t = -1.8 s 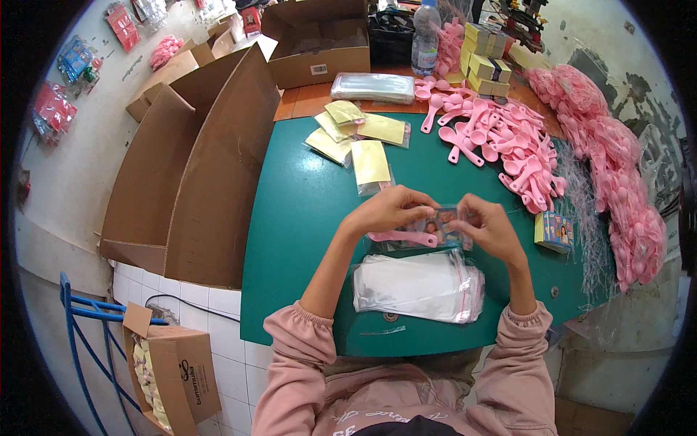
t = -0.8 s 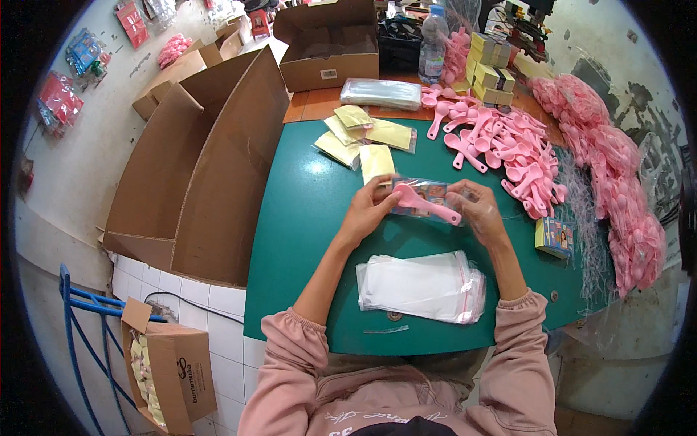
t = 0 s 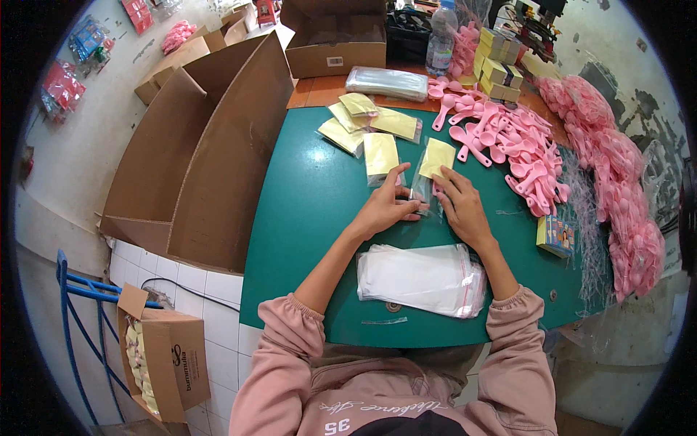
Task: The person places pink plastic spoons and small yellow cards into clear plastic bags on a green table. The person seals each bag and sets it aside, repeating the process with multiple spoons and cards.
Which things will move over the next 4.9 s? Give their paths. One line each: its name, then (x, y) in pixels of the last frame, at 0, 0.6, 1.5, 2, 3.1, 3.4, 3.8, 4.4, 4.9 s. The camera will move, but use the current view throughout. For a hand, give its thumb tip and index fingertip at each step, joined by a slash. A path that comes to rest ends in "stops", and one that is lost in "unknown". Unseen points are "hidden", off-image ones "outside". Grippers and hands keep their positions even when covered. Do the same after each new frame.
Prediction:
pink plastic spoon: (436, 189) (436, 191) (438, 194) (443, 192) (433, 206) (356, 167) stops
yellow-backed picture card: (438, 159) (438, 160) (439, 167) (437, 169) (426, 178) (358, 139) stops
clear plastic bag: (432, 177) (436, 174) (435, 178) (437, 181) (425, 185) (356, 147) stops
pink plastic spoon: hidden hidden hidden hidden hidden hidden (536, 174) (467, 192) (437, 218)
clear plastic bag: hidden hidden hidden hidden (419, 275) (419, 275) (425, 263) (430, 227) (428, 225)
left hand: (415, 203)/(406, 167) (414, 196)/(409, 170) (419, 196)/(425, 193) (418, 206)/(420, 198) (411, 201)/(411, 185) (423, 216)/(412, 194) (444, 245)/(445, 236) (430, 211)/(429, 203) (431, 206)/(434, 198)
right hand: (440, 196)/(436, 179) (425, 216)/(429, 203) (499, 194)/(502, 179) (448, 205)/(452, 198) (460, 196)/(464, 186) (526, 186)/(540, 183) (535, 180)/(543, 181) (497, 178)/(499, 177) (465, 189)/(471, 187)

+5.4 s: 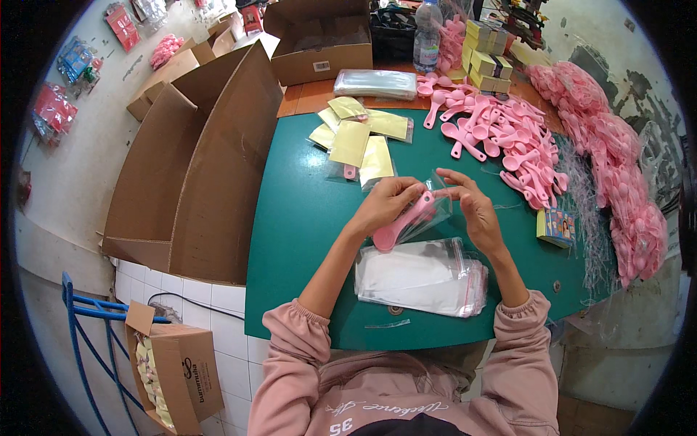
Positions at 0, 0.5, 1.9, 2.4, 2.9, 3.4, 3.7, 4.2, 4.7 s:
pink plastic spoon: (403, 221) (381, 226) (388, 229) (386, 224) (394, 235) (406, 215) (428, 214) (444, 203) hidden
clear plastic bag: (409, 214) (400, 217) (401, 224) (400, 219) (409, 231) (418, 207) (433, 205) (438, 186) (416, 182)
yellow-backed picture card: (559, 228) (556, 224) (447, 210) (446, 202) (433, 222) (417, 202) (426, 198) (441, 171) (411, 169)
left hand: (423, 190)/(425, 202) (416, 191)/(412, 199) (422, 200)/(419, 209) (418, 197)/(416, 202) (432, 213)/(432, 198) (386, 198)/(382, 177) (408, 204)/(407, 189) (412, 206)/(414, 193) (414, 211)/(417, 190)
right hand: (461, 195)/(439, 190) (563, 193)/(572, 192) (446, 201)/(454, 200) (465, 197)/(459, 192) (436, 228)/(440, 223) (438, 208)/(441, 210) (449, 203)/(446, 201) (437, 208)/(437, 187) (427, 220)/(428, 206)

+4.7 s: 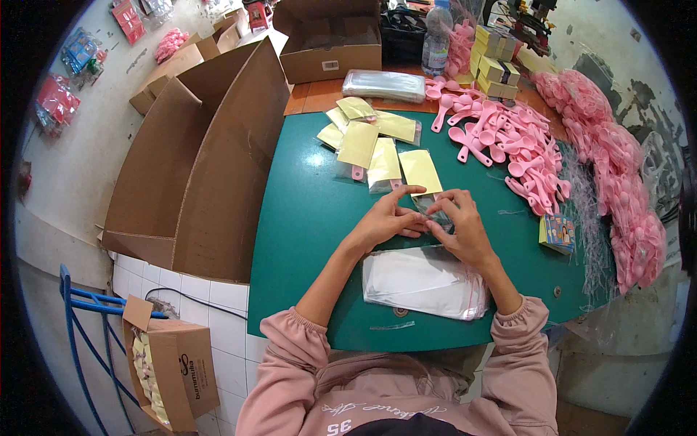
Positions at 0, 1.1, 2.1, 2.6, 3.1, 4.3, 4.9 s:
clear plastic bag: (424, 185) (422, 188) (423, 183) (421, 183) (421, 186) (372, 136) (372, 136)
yellow-backed picture card: (420, 172) (422, 178) (421, 174) (419, 178) (420, 180) (368, 137) (368, 137)
clear plastic bag: hidden hidden hidden hidden (421, 274) (418, 265) (423, 255)
left hand: (421, 214)/(423, 193) (425, 214)/(421, 207) (416, 207)/(415, 199) (413, 206)/(404, 207) (412, 207)/(404, 200) (440, 250)/(435, 229) (433, 233)/(428, 225)
right hand: (433, 223)/(434, 209) (445, 234)/(449, 230) (447, 206)/(445, 204) (443, 200)/(442, 201) (440, 202)/(440, 196) (499, 179)/(503, 167) (482, 180)/(487, 173)

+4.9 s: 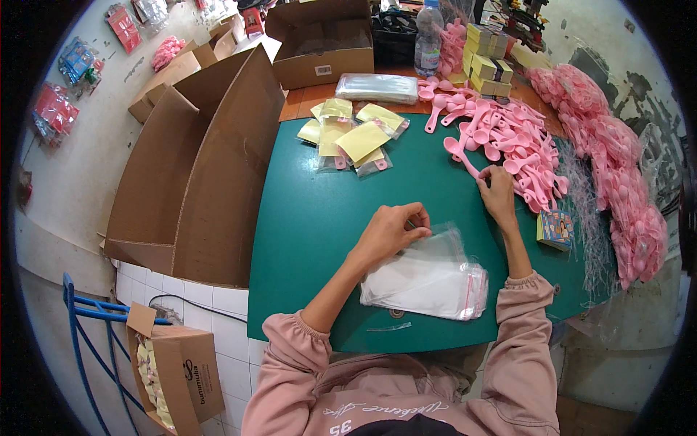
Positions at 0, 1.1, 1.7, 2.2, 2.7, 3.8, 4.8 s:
pink plastic spoon: (462, 157) (451, 179) (438, 203) (413, 219) (409, 221) (391, 233) (414, 202)
clear plastic bag: (419, 256) (403, 217) (413, 215) (413, 214) (425, 199) (407, 220) (422, 201)
yellow-backed picture card: (556, 227) (556, 227) (556, 227) (556, 227) hidden (464, 200) (416, 196)
left hand: (429, 235)/(424, 227) (407, 197)/(405, 188) (413, 208)/(413, 195) (417, 201)/(418, 217) (418, 178)/(433, 193) (423, 194)/(428, 212) (396, 182)/(396, 170)
right hand: (478, 180)/(482, 172) (479, 175)/(473, 175) (464, 184)/(459, 182) (451, 196)/(444, 190) (522, 195)/(515, 182) (484, 191)/(489, 187) (441, 197)/(442, 200)

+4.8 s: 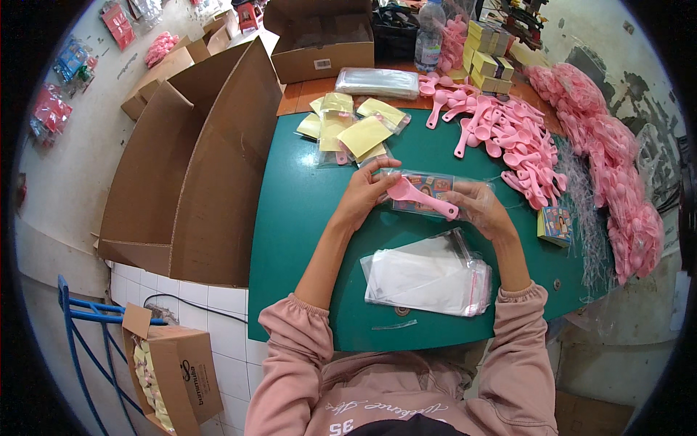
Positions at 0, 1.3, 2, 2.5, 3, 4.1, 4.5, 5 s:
pink plastic spoon: (420, 197) hidden hidden (427, 206) (432, 205) (443, 203) (447, 202) (433, 205)
clear plastic bag: (427, 196) (421, 179) (422, 179) (422, 185) (425, 188) (430, 192) (437, 190) (429, 186)
yellow-backed picture card: (423, 192) (426, 165) (424, 171) (425, 174) (429, 173) (432, 183) (437, 175) (430, 177)
left hand: (401, 177)/(400, 165) (407, 201)/(397, 175) (414, 205)/(416, 169) (407, 205)/(422, 202) (413, 207)/(422, 207) (430, 229)/(437, 222) (432, 226)/(432, 208) (414, 210)/(409, 203)
right hand: (446, 193)/(446, 195) (429, 216)/(431, 200) (419, 226)/(423, 218) (512, 187)/(512, 186) (438, 214)/(441, 199) (544, 151)/(549, 140) (451, 212)/(454, 204) (452, 212)/(456, 205)

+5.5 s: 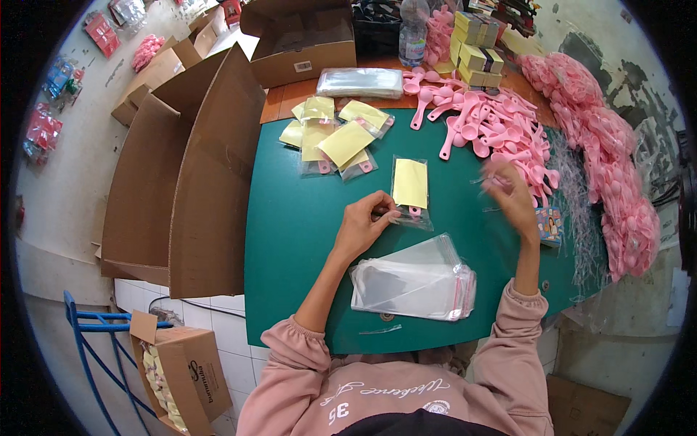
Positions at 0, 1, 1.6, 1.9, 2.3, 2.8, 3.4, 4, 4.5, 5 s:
pink plastic spoon: (415, 211) (416, 210) (416, 209) (365, 163) hidden hidden hidden hidden hidden hidden
clear plastic bag: (411, 192) (410, 187) (409, 188) (353, 140) (294, 120) stops
yellow-backed picture card: (411, 182) (410, 183) (409, 183) (351, 134) (292, 117) stops
pink plastic spoon: (449, 138) (449, 138) (449, 138) (449, 138) (447, 151) (451, 197) (446, 196) (428, 220) (387, 239) (390, 245)
clear plastic bag: hidden hidden hidden (409, 285) (409, 275) (410, 254) (405, 233) (419, 227) (407, 210) (410, 224)
clear plastic bag: (414, 262) (414, 262) (414, 262) (414, 262) (416, 259) (423, 250) stops
yellow-backed picture card: (547, 224) (547, 224) (547, 224) (547, 224) (547, 224) (547, 224) (547, 224) (547, 224) (547, 224) (574, 217)
left hand: (396, 213)/(390, 208) (399, 212)/(392, 208) (396, 208)/(393, 197) (360, 174)/(350, 152) (426, 248)/(426, 230) (412, 223)/(409, 216) (409, 216)/(405, 201) (420, 219)/(423, 227) (403, 187)/(422, 198) (415, 198)/(428, 210)
right hand: (489, 192)/(493, 180) (426, 207)/(426, 208) (427, 202)/(429, 198) (437, 174)/(439, 161) (457, 164)/(460, 156) (474, 180)/(473, 183) (471, 180)/(469, 172) (452, 197)/(451, 185) (561, 217)/(570, 217) (586, 212)/(590, 206)

